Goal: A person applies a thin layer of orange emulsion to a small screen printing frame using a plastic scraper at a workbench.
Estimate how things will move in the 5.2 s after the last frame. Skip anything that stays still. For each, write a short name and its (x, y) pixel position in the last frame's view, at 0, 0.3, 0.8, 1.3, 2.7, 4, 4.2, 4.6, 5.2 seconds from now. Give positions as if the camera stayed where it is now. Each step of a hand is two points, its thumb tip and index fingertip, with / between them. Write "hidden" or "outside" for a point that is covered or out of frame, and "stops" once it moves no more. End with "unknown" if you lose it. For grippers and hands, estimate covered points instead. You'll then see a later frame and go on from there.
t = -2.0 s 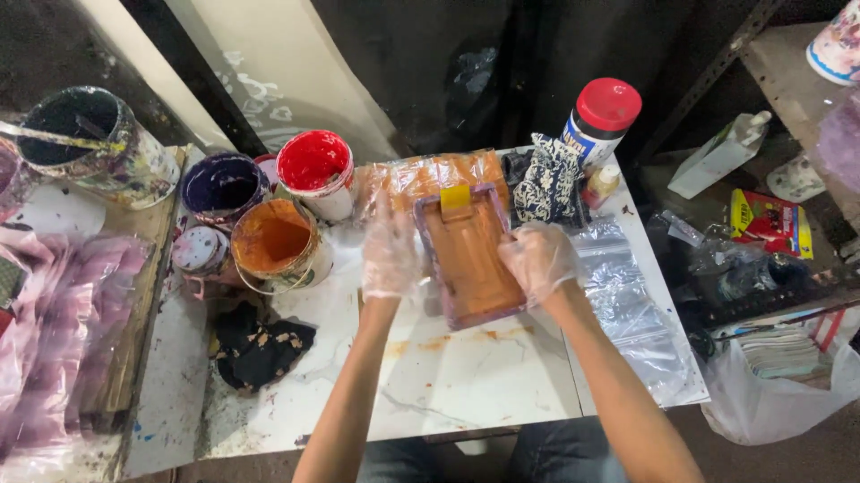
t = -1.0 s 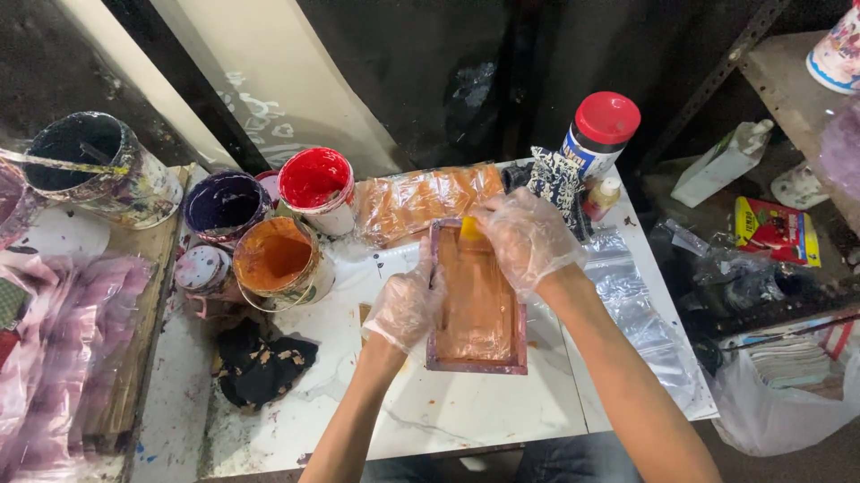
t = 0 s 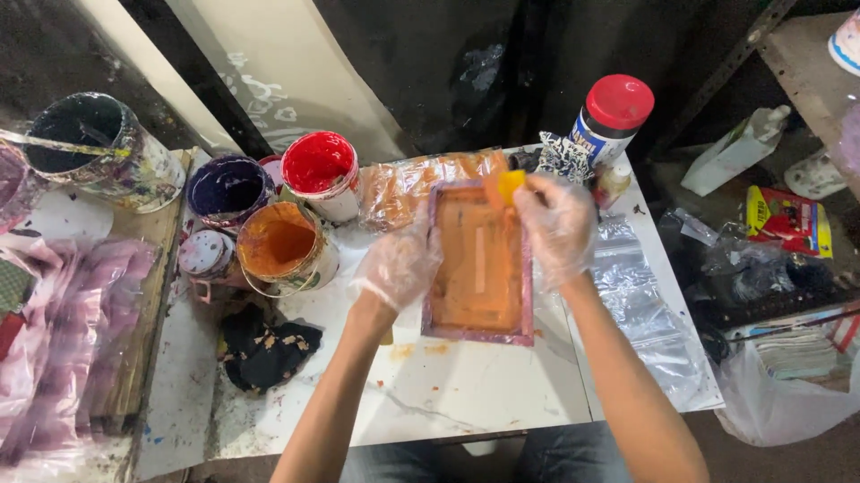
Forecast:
small purple-edged screen printing frame: (478, 263) (433, 304) (412, 306) (412, 304) stops
yellow plastic scraper: (505, 188) (441, 240) (419, 248) (418, 245) (419, 252) (416, 246) (412, 245) (399, 266) (404, 307)
left hand: (424, 256)/(435, 230) (390, 297)/(378, 270) (371, 311)/(370, 281) (375, 294)/(360, 271) (364, 278)/(356, 267) (373, 282)/(363, 267) stops
right hand: (497, 200)/(504, 190) (447, 247)/(450, 241) (426, 251)/(426, 247) (427, 248)/(426, 244) (429, 251)/(427, 249) (424, 248)/(423, 245) (415, 246)/(416, 246) (411, 275)/(411, 276) (406, 312)/(410, 313)

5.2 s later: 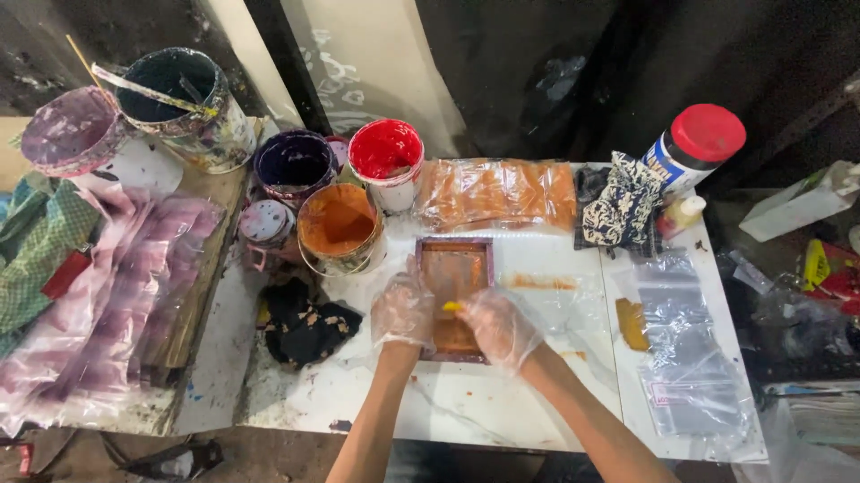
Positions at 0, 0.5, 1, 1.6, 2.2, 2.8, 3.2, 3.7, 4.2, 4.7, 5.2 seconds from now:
yellow plastic scraper: (451, 309) (446, 282) (446, 328) (444, 268) (448, 341) (445, 263) (442, 317) (443, 270) (440, 306) (444, 264) (437, 267)
left hand: (421, 276)/(415, 260) (421, 280)/(413, 259) (417, 281)/(411, 256) (422, 277)/(413, 257) (419, 278)/(413, 260) (423, 278)/(416, 260) (420, 276)/(412, 258) (428, 288)/(417, 253) (423, 299)/(418, 262) (418, 286)/(418, 254) (424, 256)/(422, 240)
right hand: (453, 314)/(454, 315) (456, 302)/(457, 302) (460, 337)/(451, 338) (461, 283)/(456, 278) (456, 336)/(459, 341) (455, 277)/(453, 276) (454, 330)/(459, 330) (449, 281)/(444, 274) (454, 318)/(452, 317) (447, 276)/(446, 270) (447, 274)/(447, 270)

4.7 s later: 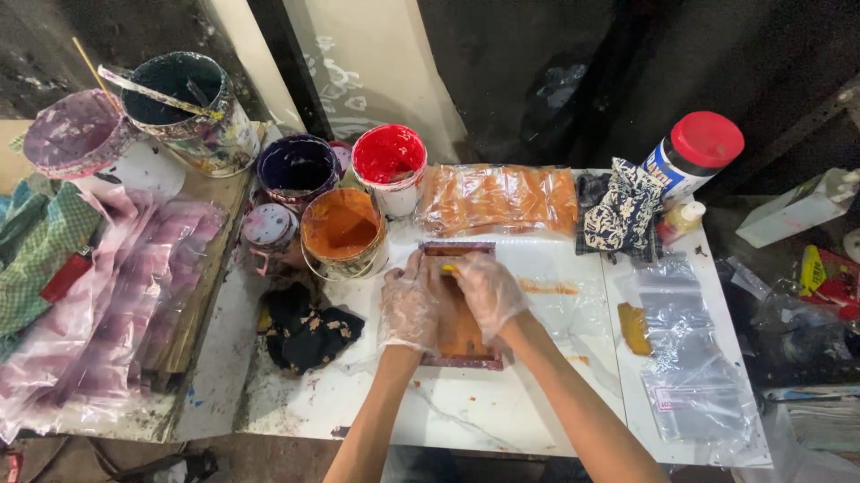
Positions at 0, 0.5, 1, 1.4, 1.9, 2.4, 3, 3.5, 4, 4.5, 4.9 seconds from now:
yellow plastic scraper: (449, 270) (441, 273) (451, 336) (440, 264) (447, 328) (449, 266) (454, 333) (447, 281) (451, 348) (452, 256) (451, 314)
left hand: (423, 292)/(422, 260) (429, 262)/(428, 245) (427, 270)/(426, 241) (428, 272)/(425, 244) (416, 276)/(426, 243) (425, 260)/(420, 247) stops
right hand: (452, 282)/(451, 276) (451, 280)/(451, 277) (463, 341)/(461, 344) (444, 266)/(444, 262) (460, 334)/(459, 332) (455, 275)/(454, 271) (464, 340)/(463, 344) (463, 297)/(465, 298) (470, 358)/(476, 361) (457, 268)/(457, 265) (466, 321)/(471, 326)

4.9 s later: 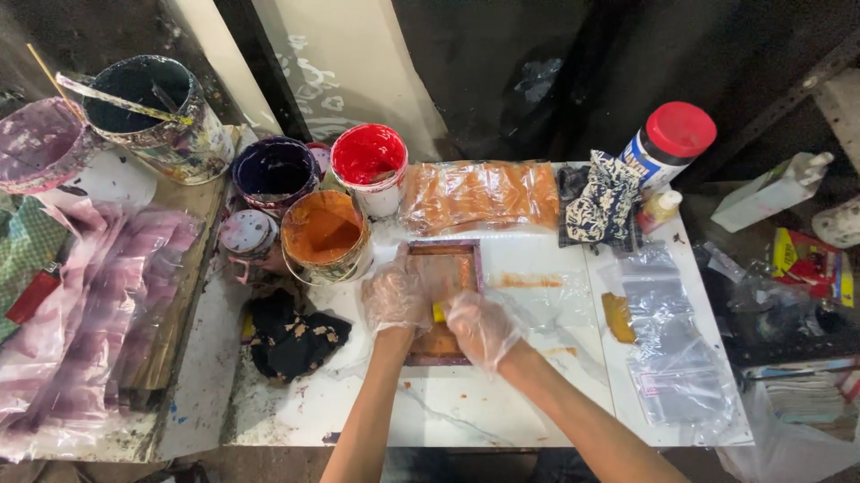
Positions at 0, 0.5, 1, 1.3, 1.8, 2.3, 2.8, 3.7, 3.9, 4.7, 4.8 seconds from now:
yellow plastic scraper: (439, 313) (434, 273) (443, 341) (442, 293) (439, 314) (441, 275) (441, 331) (432, 280) (438, 310) (436, 266) (438, 277)
right hand: (455, 319)/(459, 324) (440, 281)/(438, 271) (460, 343)/(459, 344) (447, 301)/(453, 304) (452, 318)/(454, 321) (446, 284)/(442, 277) (446, 335)/(452, 347) (452, 298)/(452, 295) (450, 320)/(453, 328) (452, 275)/(450, 274) (467, 286)/(467, 288)

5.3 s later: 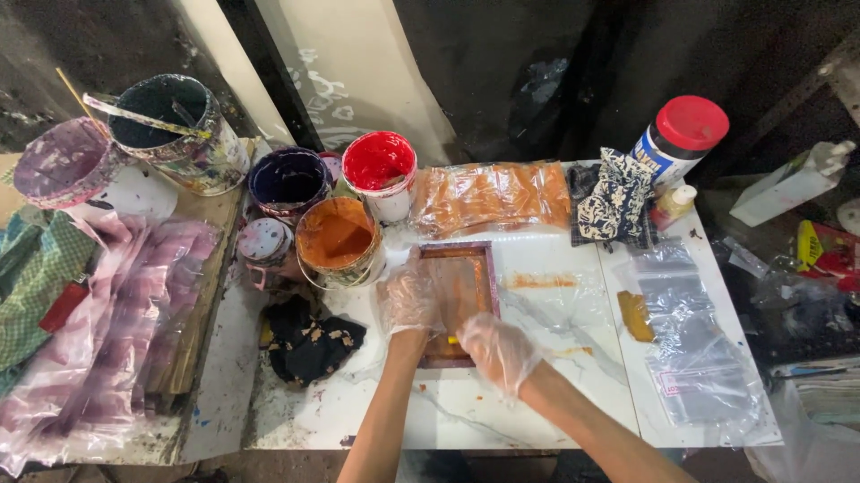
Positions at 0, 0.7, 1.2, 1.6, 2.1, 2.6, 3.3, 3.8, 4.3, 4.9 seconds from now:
yellow plastic scraper: (454, 339) (450, 303) (456, 295) (447, 278) (455, 348) (446, 270) (463, 319) (447, 286) (453, 310) (452, 305)
right hand: (469, 348)/(466, 353) (463, 317)/(463, 315) (465, 304)/(466, 314) (460, 294)/(463, 295) (475, 353)/(476, 362) (459, 283)/(462, 285) (470, 323)/(487, 341) (455, 302)/(455, 297) (461, 314)/(472, 330) (464, 320)/(467, 321)

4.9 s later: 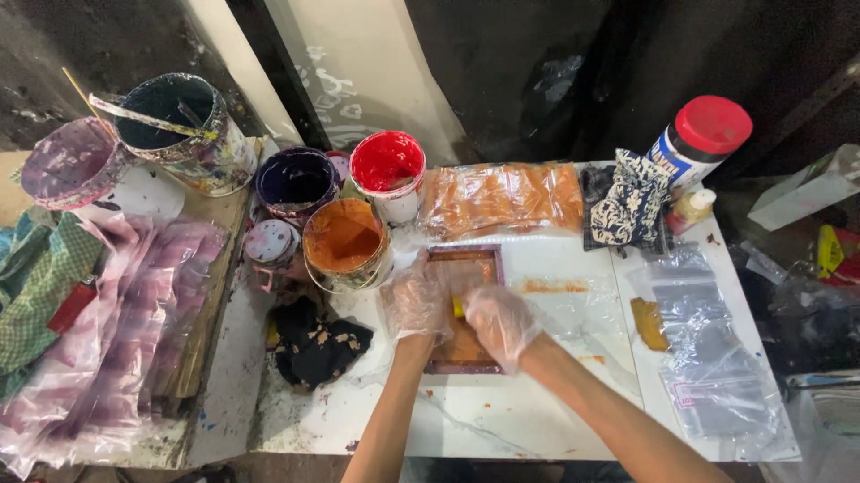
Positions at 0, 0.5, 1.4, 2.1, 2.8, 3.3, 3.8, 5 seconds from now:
yellow plastic scraper: (458, 307) (462, 327) (460, 341) (459, 311) (457, 299) (465, 299) (460, 252) (467, 248)
left hand: (430, 268)/(426, 249) (428, 271)/(427, 252) (428, 271)/(427, 251) (431, 270)/(427, 252) (428, 270)/(427, 251) (427, 269)/(426, 252) (428, 268)/(426, 252) (439, 290)/(426, 279)
right hand: (471, 322)/(474, 323) (467, 325)/(485, 346) (487, 358)/(485, 361) (476, 312)/(481, 318) (482, 305)/(481, 305) (472, 298)/(464, 303) (465, 241)/(467, 232) (540, 263)/(532, 217)

